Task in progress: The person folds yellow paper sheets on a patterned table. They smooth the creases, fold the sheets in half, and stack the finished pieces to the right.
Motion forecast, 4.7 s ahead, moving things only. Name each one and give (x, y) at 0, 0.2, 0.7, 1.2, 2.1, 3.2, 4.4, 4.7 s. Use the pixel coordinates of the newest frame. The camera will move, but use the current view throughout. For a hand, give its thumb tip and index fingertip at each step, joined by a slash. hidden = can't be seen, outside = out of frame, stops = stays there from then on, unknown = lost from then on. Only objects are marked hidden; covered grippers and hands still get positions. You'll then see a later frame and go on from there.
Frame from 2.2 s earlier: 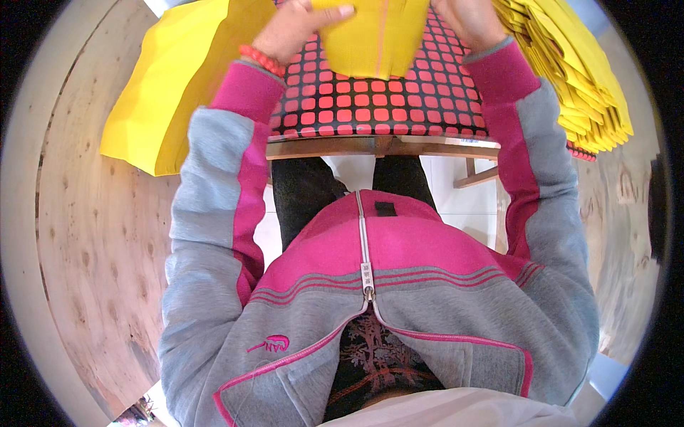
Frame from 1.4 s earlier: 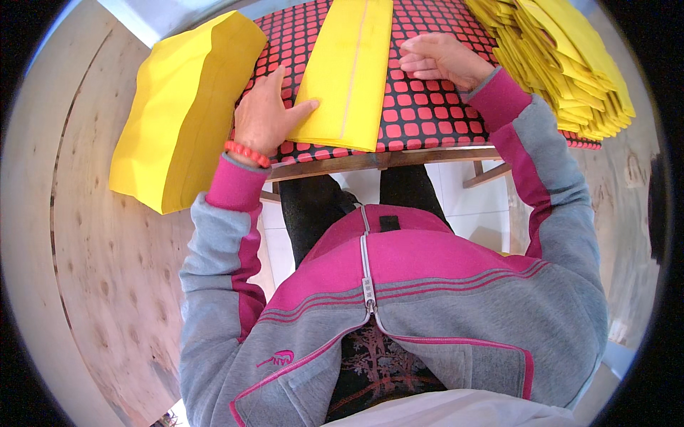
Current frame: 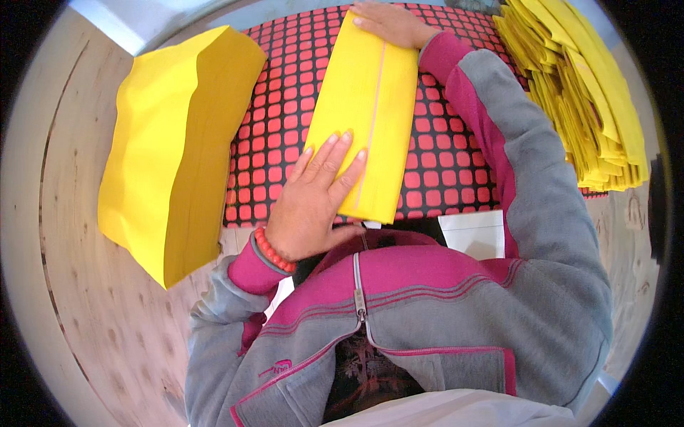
folded yellow paper with pink stripe: (367, 109) (364, 107) (362, 115) (359, 121) (368, 108) (380, 147) (238, 52) hidden
left hand: (359, 228)/(364, 152) (343, 213)/(354, 160) (334, 210)/(336, 182) (314, 232)/(294, 204) (341, 216)/(322, 155) (308, 221)/(347, 207) (131, 218)/(127, 183) outside
right hand: (355, 23)/(353, 8) (359, 19)/(358, 2) (340, 141)/(319, 106) (367, 290)/(334, 259) (388, 219)/(389, 190) (405, 257)/(400, 252) (459, 220)/(470, 213) (456, 165)/(461, 153)

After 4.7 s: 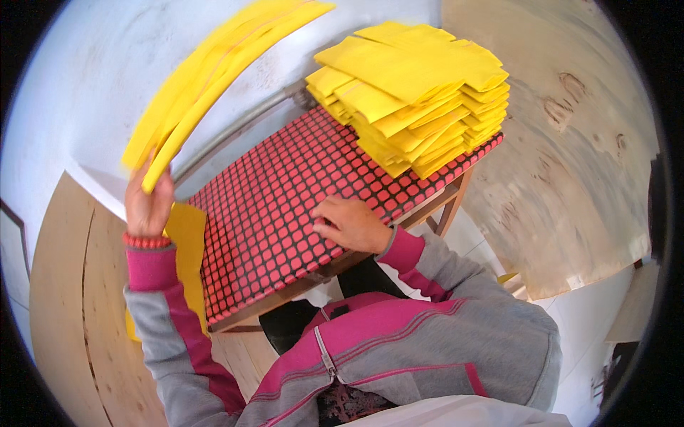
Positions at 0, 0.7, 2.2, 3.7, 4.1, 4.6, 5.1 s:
folded yellow paper with pink stripe: (208, 73) (372, 38) hidden hidden hidden hidden hidden
left hand: (146, 159)/(154, 141) (316, 56)/(324, 51) (235, 327)/(239, 316) (196, 377)/(194, 372) (147, 337)/(149, 326) (153, 328)/(155, 316) (151, 328)/(154, 317)
right hand: (317, 228)/(320, 219) (317, 232)/(318, 217) (337, 304)/(336, 298) (284, 277)/(279, 263) (280, 353)/(276, 347) (174, 337)/(160, 339) (181, 331)/(167, 333)

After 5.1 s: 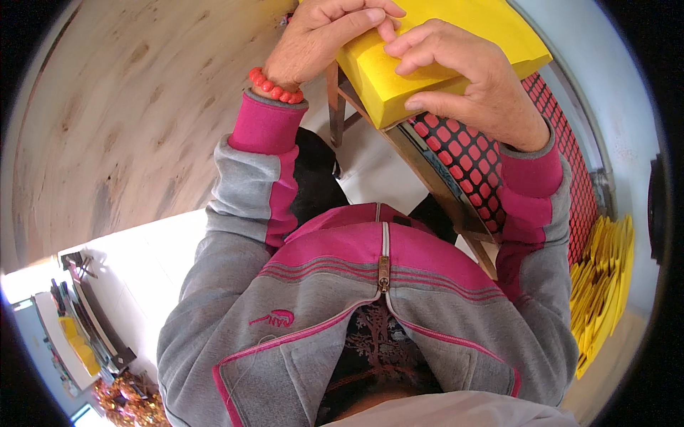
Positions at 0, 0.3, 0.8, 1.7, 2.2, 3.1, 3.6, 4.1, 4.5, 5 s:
bunch of thin unfolded yellow paper sheets: (438, 23) (443, 22) (451, 21) (439, 24) (436, 27) (431, 38) (427, 46) (427, 46) (431, 27) (435, 27)
left hand: (375, 14)/(397, 18) (370, 13)/(388, 16) (340, 4)/(355, 5) (352, 37)/(374, 34) (347, 58)/(368, 55) (372, 33)/(387, 39) (363, 36)/(383, 37) (352, 29)/(381, 31) (345, 30)/(371, 29) (341, 53)/(367, 47)
right hand: (417, 95)/(407, 67) (413, 98)/(405, 68) (398, 92)/(395, 62) (404, 81)/(397, 69) (404, 77)/(406, 70) (436, 181)/(439, 176) (451, 169)/(463, 161) (436, 160)/(440, 148) (409, 91)/(402, 69) (411, 70)/(414, 67)

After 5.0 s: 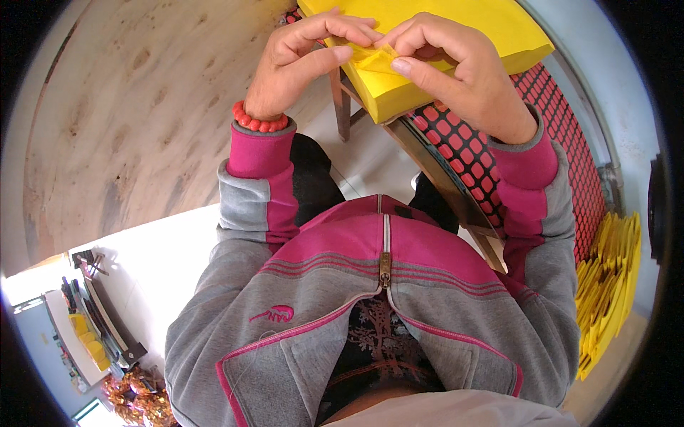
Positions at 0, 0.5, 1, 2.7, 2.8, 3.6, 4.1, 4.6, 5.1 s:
left hand: (334, 50)/(360, 43) (350, 37)/(352, 28) (337, 43)/(347, 37) (344, 38)/(345, 29) (338, 41)/(346, 35) (343, 38)/(342, 29) (336, 48)/(344, 42) (355, 61)/(361, 46) (359, 57)/(358, 47)
right hand: (403, 64)/(407, 61) (403, 72)/(409, 57) (400, 71)/(409, 60) (401, 71)/(403, 62) (400, 69)/(408, 62) (397, 78)/(396, 58) (398, 70)/(411, 64) stops

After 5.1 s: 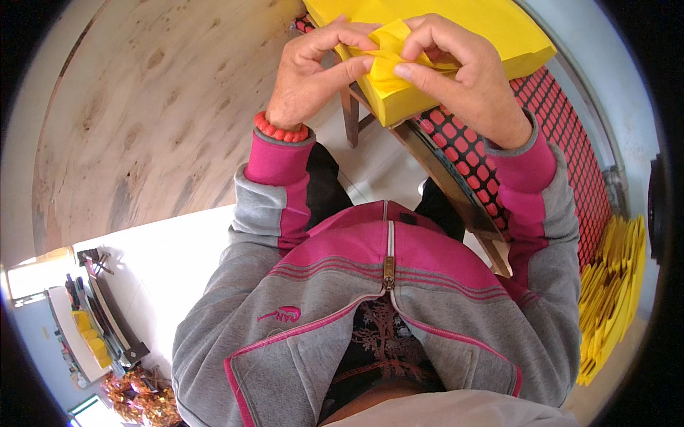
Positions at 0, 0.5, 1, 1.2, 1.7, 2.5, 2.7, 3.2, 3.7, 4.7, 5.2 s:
bunch of thin unfolded yellow paper sheets: (430, 21) (431, 30) (432, 39) (433, 42) (432, 23) (430, 17) (426, 17) (422, 20) stops
left hand: (366, 62)/(366, 53) (376, 47)/(380, 34) (367, 31)/(365, 21) (361, 25)/(353, 20) (367, 50)/(386, 50) (345, 29)/(373, 31) (344, 31)/(372, 33) (347, 34)/(374, 38) (344, 35)/(372, 36) (372, 57)/(374, 50) (365, 33)/(361, 28)
right hand: (406, 70)/(412, 59) (436, 233)/(436, 217) (457, 167)/(468, 159) (463, 161)/(476, 154) (422, 214)/(426, 200) (409, 85)/(403, 72) (407, 89)/(395, 73) (401, 84)/(396, 71) (404, 80)/(400, 53) (423, 66)/(412, 45) (406, 84)/(411, 75)

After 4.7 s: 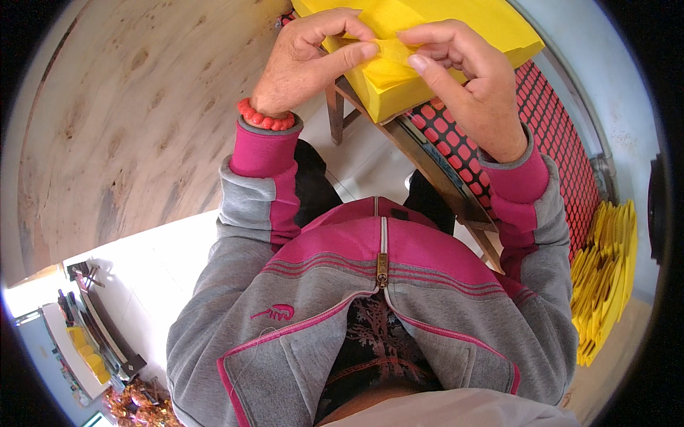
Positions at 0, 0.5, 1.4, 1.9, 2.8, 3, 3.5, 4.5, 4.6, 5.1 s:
bunch of thin unfolded yellow paper sheets: (419, 18) (420, 19) (418, 18) (419, 19) (424, 20) (425, 20) (425, 19) (414, 19) (415, 20) (375, 71)
left hand: (364, 52)/(366, 45) (357, 28)/(353, 24) (361, 36)/(359, 34) (359, 39)/(356, 36) (339, 60)/(362, 47) (340, 60)/(361, 48) (336, 59)/(358, 47) (361, 61)/(363, 48) (364, 57)/(363, 49) (357, 22)/(357, 22)
right hand: (417, 61)/(407, 40) (401, 80)/(407, 70) (407, 77)/(410, 64) (402, 76)/(415, 65) (403, 68)/(412, 60) (405, 69)/(411, 64) (409, 66)/(414, 63) (411, 61)/(413, 51) (423, 65)/(426, 51) (417, 185)/(419, 179)

